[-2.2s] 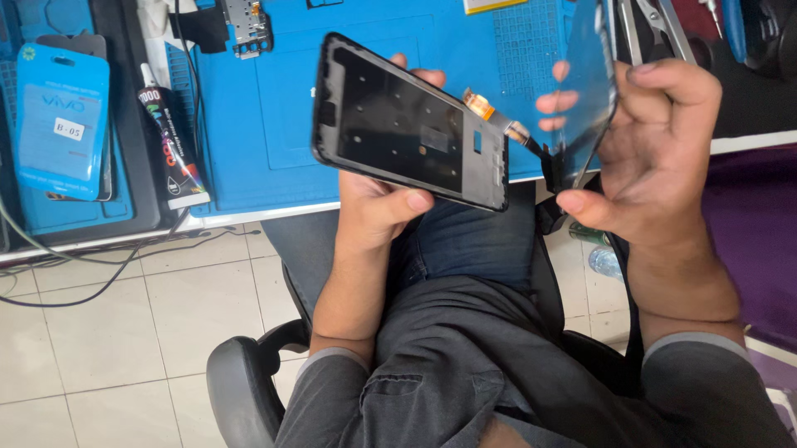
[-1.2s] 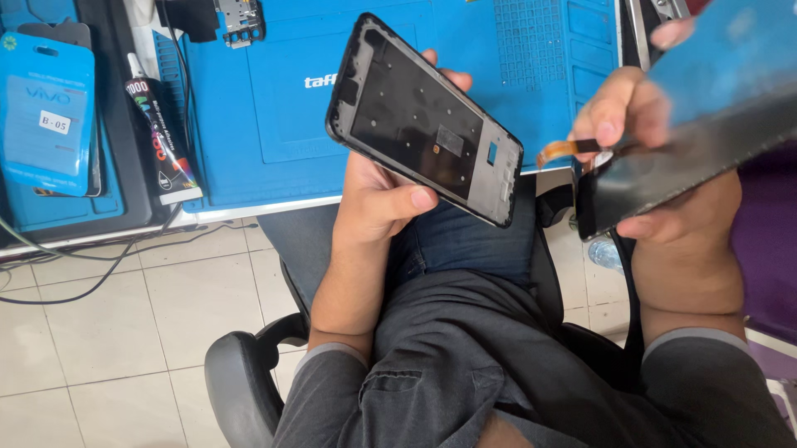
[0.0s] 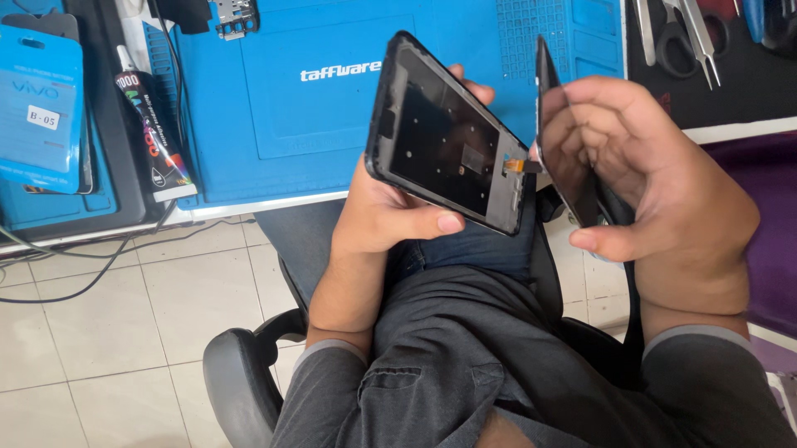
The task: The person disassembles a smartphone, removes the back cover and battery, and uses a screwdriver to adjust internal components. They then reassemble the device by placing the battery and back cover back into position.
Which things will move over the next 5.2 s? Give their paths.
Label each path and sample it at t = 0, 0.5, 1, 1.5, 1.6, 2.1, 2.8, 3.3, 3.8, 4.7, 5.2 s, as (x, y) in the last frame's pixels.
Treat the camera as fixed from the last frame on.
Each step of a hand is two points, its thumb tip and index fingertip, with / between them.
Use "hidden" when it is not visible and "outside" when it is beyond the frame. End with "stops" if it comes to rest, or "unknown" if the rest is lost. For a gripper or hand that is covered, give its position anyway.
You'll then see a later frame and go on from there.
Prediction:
smartphone chassis: (446, 137) (462, 141) (440, 133) (438, 135) (438, 135) (445, 156) (522, 194) (515, 194) (589, 197) (485, 218) (485, 214)
black display panel with flex cable: (567, 143) (525, 114) (488, 136) (480, 141) (480, 141) (472, 161) (546, 194) (540, 196) (632, 179) (517, 216) (519, 209)
left hand: (461, 220)/(435, 80) (487, 222)/(455, 93) (486, 224)/(445, 95) (485, 220)/(457, 88) (484, 221)/(457, 89) (479, 235)/(455, 99) (513, 233)/(561, 267) (492, 236)/(547, 269) (480, 264)/(523, 321) (507, 284)/(514, 169) (504, 281)/(504, 157)
right hand: (573, 245)/(562, 95) (530, 223)/(575, 64) (508, 228)/(552, 85) (501, 231)/(547, 99) (499, 230)/(545, 100) (491, 233)/(542, 120) (618, 177)/(508, 119) (547, 232)/(492, 144) (589, 270)/(559, 131) (511, 264)/(521, 160) (519, 270)/(510, 217)

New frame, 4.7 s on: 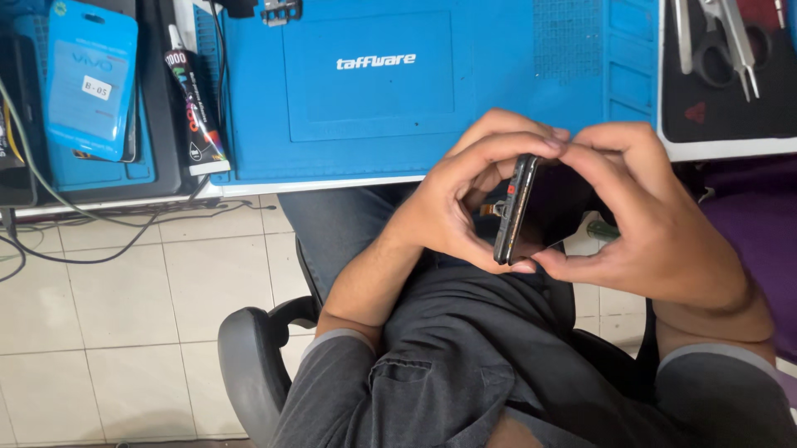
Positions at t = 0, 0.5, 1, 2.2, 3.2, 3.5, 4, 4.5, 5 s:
smartphone chassis: (513, 205) (513, 202) (512, 203) (510, 205) (510, 205) (511, 206) (515, 209) (578, 188) (582, 185)
black display panel with flex cable: (545, 205) (548, 199) (546, 199) (541, 198) (541, 198) (542, 198) (548, 200) (583, 190) (586, 188)
left hand: (530, 271)/(548, 156) (527, 269)/(539, 144) (527, 270)/(537, 142) unknown
right hand: (534, 255)/(554, 150) (542, 261)/(539, 206) (543, 261)/(534, 206) (540, 255)/(530, 206) (541, 258)/(531, 210) (540, 260)/(529, 212) (543, 266)/(532, 217) (556, 244)/(539, 206) (561, 237)/(531, 206)

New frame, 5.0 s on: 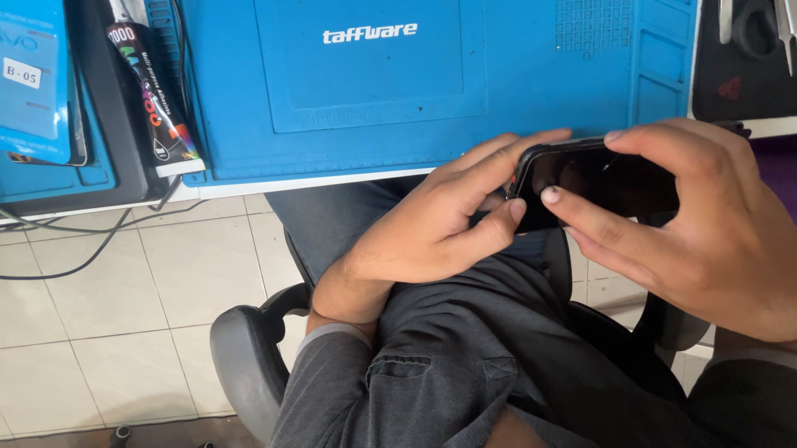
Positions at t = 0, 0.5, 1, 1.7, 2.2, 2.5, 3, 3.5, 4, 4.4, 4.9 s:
smartphone chassis: (604, 180) (609, 172) (577, 116) (507, 114) (447, 108) (426, 96) (423, 99) (432, 107) (512, 90) (525, 111) (580, 40)
black display panel with flex cable: (608, 184) (609, 176) (576, 120) (505, 122) (446, 115) (426, 101) (426, 105) (436, 113) (515, 105) (525, 121) (580, 51)
left hand: (512, 210)/(548, 139) (511, 195)/(550, 128) (452, 159)/(470, 88) (379, 122)/(338, 49) (372, 99)/(317, 62) (370, 85)/(321, 55) (402, 97)/(357, 72) (425, 110)/(387, 82) (480, 114)/(458, 77) (509, 136)/(504, 110) (428, 100)/(348, 10)
right hand: (575, 234)/(545, 204) (575, 223)/(544, 187) (748, 146)/(749, 56) (634, 133)/(643, 81) (563, 135)/(565, 104) (536, 118)/(537, 102) (515, 107)/(529, 93) (478, 93)/(484, 68) (579, 84)/(600, 35) (551, 113)/(611, 75) (690, 60)/(752, 16)

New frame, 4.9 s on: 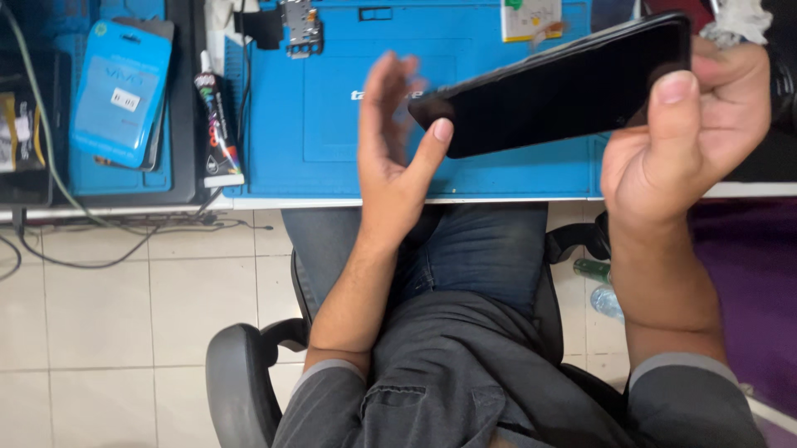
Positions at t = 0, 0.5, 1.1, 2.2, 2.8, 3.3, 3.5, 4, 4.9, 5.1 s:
smartphone chassis: (554, 85) (456, 125) (456, 124) (429, 90) (171, 122) (469, 164) (453, 127) (447, 149) (454, 157) (454, 157)
black display panel with flex cable: (554, 92) (456, 128) (457, 120) (424, 91) (178, 130) hidden hidden hidden hidden hidden
left hand: (442, 118)/(389, 51) (400, 116)/(388, 80) (407, 113)/(399, 79) (347, 95)/(329, 63) (96, 182)/(22, 159) (408, 190)/(424, 189) (373, 155)/(370, 93) (394, 136)/(392, 118) (430, 170)/(436, 134) (433, 160)/(435, 137)
right hand: (631, 99)/(669, 72) (542, 127)/(542, 112) (517, 117)/(523, 109) (475, 96)/(488, 85) (440, 334)/(380, 331) (527, 219)/(462, 92) (501, 177)/(486, 80) (492, 177)/(479, 122) (482, 162)/(490, 146) (482, 149)/(488, 136)

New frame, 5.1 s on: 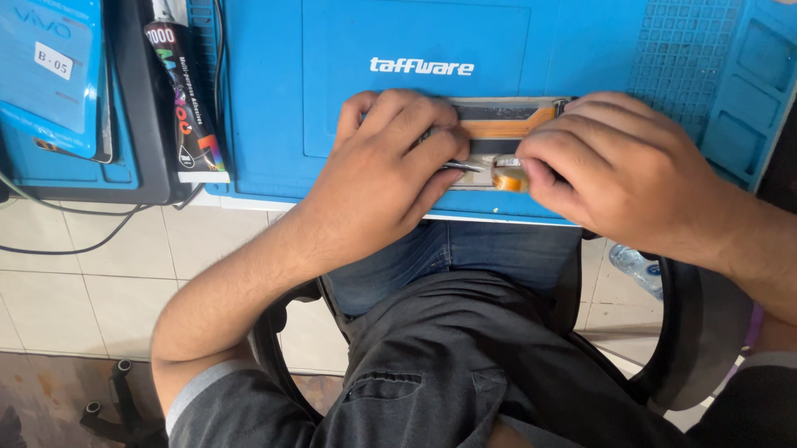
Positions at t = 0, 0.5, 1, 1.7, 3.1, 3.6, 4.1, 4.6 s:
left hand: (456, 178)/(463, 149) (461, 166)/(486, 145) (469, 137)/(486, 123) (458, 126)/(461, 123) (400, 196)/(416, 154) stops
right hand: (524, 167)/(536, 155) (532, 143)/(533, 135) (502, 175)/(504, 157) (474, 182)/(438, 164) (466, 184)/(442, 150) (546, 213)/(525, 160) (497, 188)/(455, 151) (479, 193)/(441, 159)

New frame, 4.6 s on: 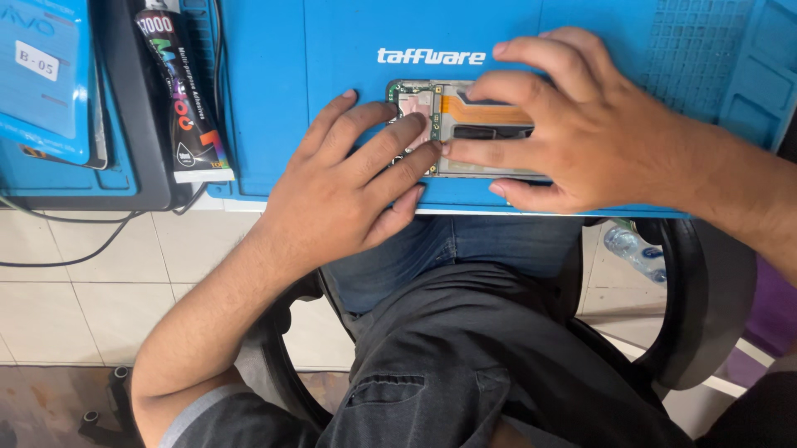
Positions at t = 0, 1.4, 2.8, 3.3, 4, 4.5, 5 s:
left hand: (417, 191)/(435, 146) (467, 189)/(493, 159) (485, 209)/(483, 177) (415, 193)/(397, 197) (444, 227)/(463, 198) (408, 212)/(426, 195) (410, 201)/(444, 160)
right hand: (495, 189)/(458, 155) (509, 189)/(515, 181) (527, 216)/(551, 185) unknown

